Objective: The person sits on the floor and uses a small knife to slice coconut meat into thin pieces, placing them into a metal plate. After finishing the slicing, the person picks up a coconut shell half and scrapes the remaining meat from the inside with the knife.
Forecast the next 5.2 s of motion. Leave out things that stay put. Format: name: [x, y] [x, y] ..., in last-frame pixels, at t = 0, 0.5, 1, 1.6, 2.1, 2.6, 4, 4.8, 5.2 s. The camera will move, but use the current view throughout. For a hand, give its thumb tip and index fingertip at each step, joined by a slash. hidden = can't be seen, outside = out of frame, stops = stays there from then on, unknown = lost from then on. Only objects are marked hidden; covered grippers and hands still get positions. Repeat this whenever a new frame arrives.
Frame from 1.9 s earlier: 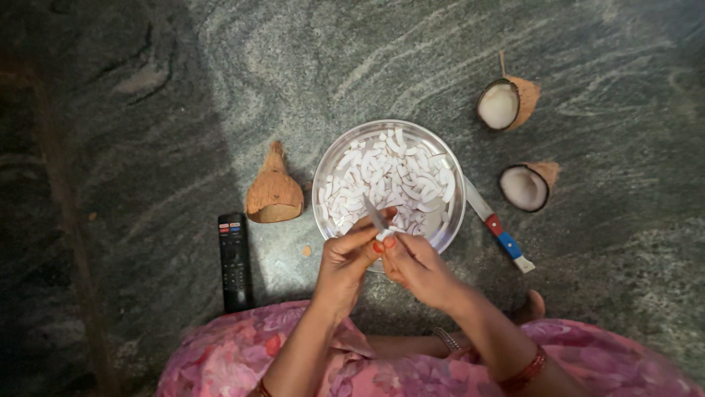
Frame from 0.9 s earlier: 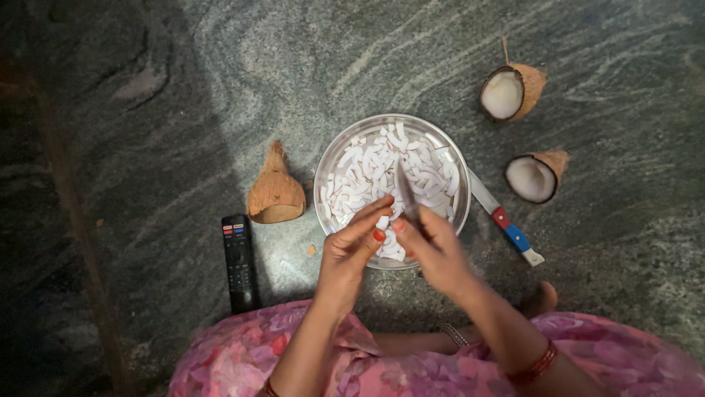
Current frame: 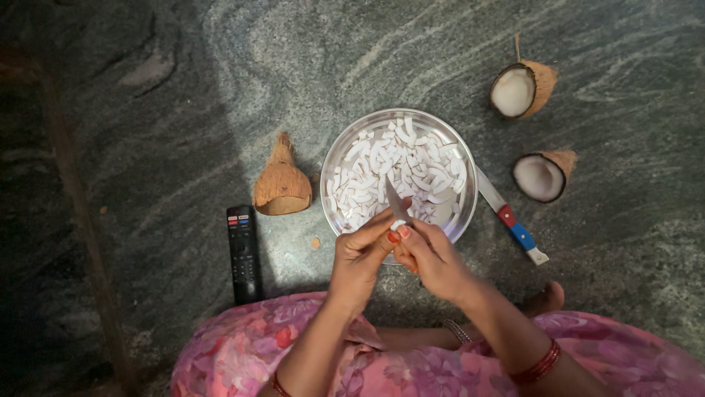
small black-handled knife: [403, 217] [398, 218] [391, 218] [401, 197] [445, 180] [401, 222] [387, 232] [320, 202] [311, 205]
small white piece of coconut meat: [397, 226] [396, 226] [397, 220] [378, 207] hidden hidden hidden hidden hidden
left hand: [396, 237]/[402, 216] [394, 237]/[399, 218] [396, 233]/[404, 227] [367, 214]/[382, 207] [372, 214]/[373, 207] [351, 210]/[357, 196] [413, 250]/[419, 241] [344, 206]/[353, 200] [336, 202]/[344, 197]
right hand: [404, 229]/[397, 248] [404, 226]/[401, 254] [407, 226]/[410, 262] [406, 209]/[407, 231] [426, 200]/[433, 185] [398, 239]/[393, 238] [408, 207]/[389, 199] [402, 222]/[398, 206] [415, 215]/[415, 206]

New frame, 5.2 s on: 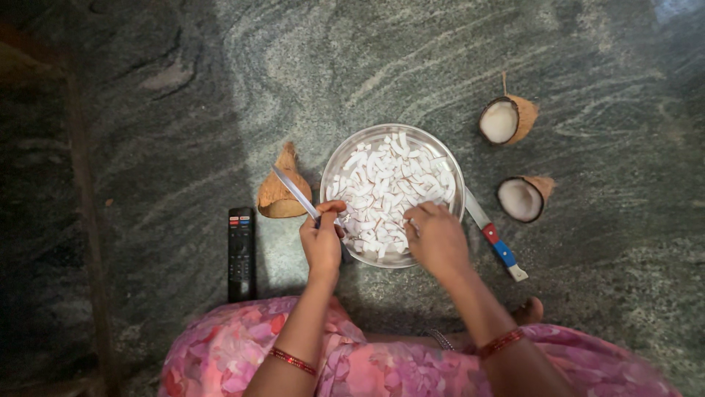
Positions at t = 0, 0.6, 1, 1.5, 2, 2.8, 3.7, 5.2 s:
small black-handled knife: [311, 211] [309, 212] [308, 211] [313, 210] [315, 212] [320, 211] [325, 215] [331, 204]
left hand: [334, 210]/[342, 206] [329, 209]/[338, 205] [327, 208]/[336, 203] [333, 209]/[340, 202] [335, 210]/[342, 203] [340, 212]/[347, 205] [343, 212]/[351, 207] [348, 214]/[355, 203]
right hand: [407, 226]/[408, 218] [408, 224]/[411, 215] [385, 213]/[385, 192] [364, 195]/[370, 171] [374, 183]/[380, 153] [372, 189]/[361, 167] [370, 193]/[362, 165] [409, 154]/[409, 147]

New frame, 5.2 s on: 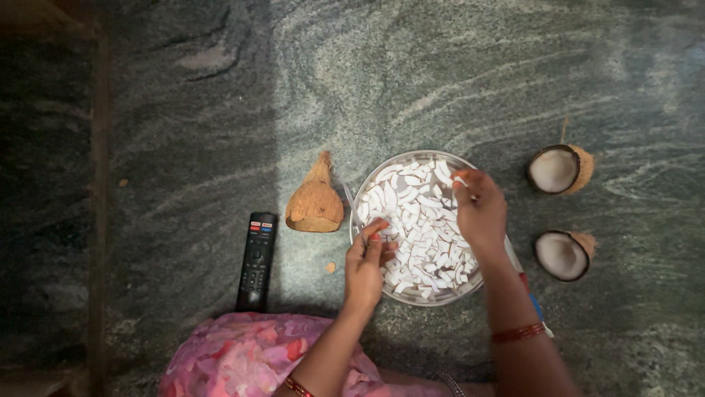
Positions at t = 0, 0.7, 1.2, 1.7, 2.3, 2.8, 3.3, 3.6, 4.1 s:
small black-handled knife: [359, 223] [343, 224] [337, 250] [391, 341] outside outside outside outside [660, 305]
coconut half with white meat: [560, 169] [560, 169] [560, 169] [560, 169] [560, 169] [560, 169] [560, 169] [548, 192] [528, 231]
pile of thin coconut slices: [420, 227] [438, 218] stops
left hand: [376, 237]/[384, 226] [360, 230]/[370, 219] [339, 242]/[360, 238] [381, 313]/[405, 299] [415, 302]/[414, 293] [442, 255]/[439, 248] [624, 230]/[610, 185] [632, 182]/[672, 125] [552, 244]/[519, 225]
right hand: [453, 186]/[454, 178] [434, 191]/[435, 179] outside/[468, 385] outside/[424, 355] outside outside outside outside [687, 284]/[654, 278]

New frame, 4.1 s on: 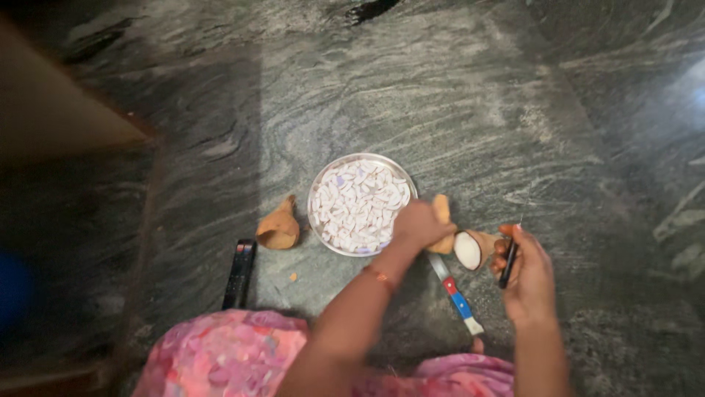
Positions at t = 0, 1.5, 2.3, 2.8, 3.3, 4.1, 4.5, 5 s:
small black-handled knife: [512, 249] [447, 245] [456, 238] [445, 240] [418, 264] [318, 239] [342, 233] [380, 259]
coconut half with white meat: [442, 225] [398, 323] [395, 285] [407, 275] [316, 242] [292, 224] [308, 222] [328, 238]
left hand: [451, 228]/[431, 220] [362, 285]/[355, 275] [394, 296]/[377, 278] [392, 259]/[392, 257] [281, 222]/[316, 215] [255, 211]/[279, 200] [274, 204]/[300, 199] [310, 217]/[328, 217]
right hand: [520, 228]/[505, 231] [449, 262]/[452, 250] [459, 251]/[458, 243] [450, 254]/[449, 243] [422, 281]/[420, 255] [331, 264]/[323, 233] [351, 253]/[347, 226] [383, 272]/[381, 253]

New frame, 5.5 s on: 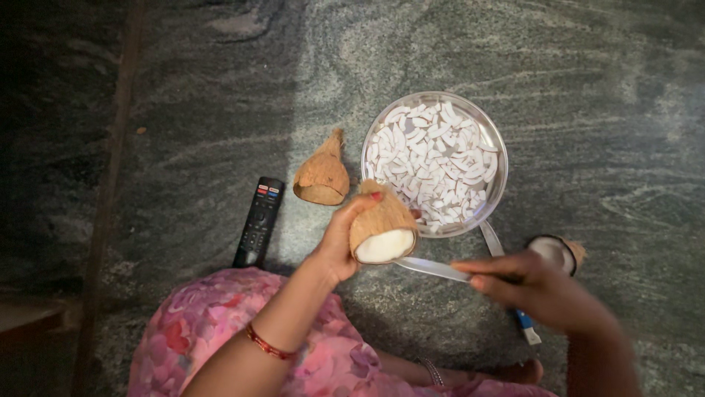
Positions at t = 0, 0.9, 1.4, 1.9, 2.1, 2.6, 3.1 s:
small black-handled knife: [454, 273] [441, 271] [384, 268] [437, 250] [435, 259] [423, 276] [414, 252]
coconut half with white meat: [383, 225] [379, 221] [339, 197] [368, 210] [382, 229] [381, 243] [368, 218]
left hand: [375, 198]/[401, 200] [364, 193]/[393, 198] [311, 176]/[344, 153] [332, 178]/[369, 172] [376, 194]/[393, 197] [378, 209]/[400, 214] [347, 179]/[383, 183]
right hand: [473, 289]/[455, 267] [447, 284]/[430, 263] [390, 290]/[386, 264] [447, 272]/[438, 233] [456, 274]/[429, 242] [435, 285]/[418, 275] [426, 271]/[412, 244]

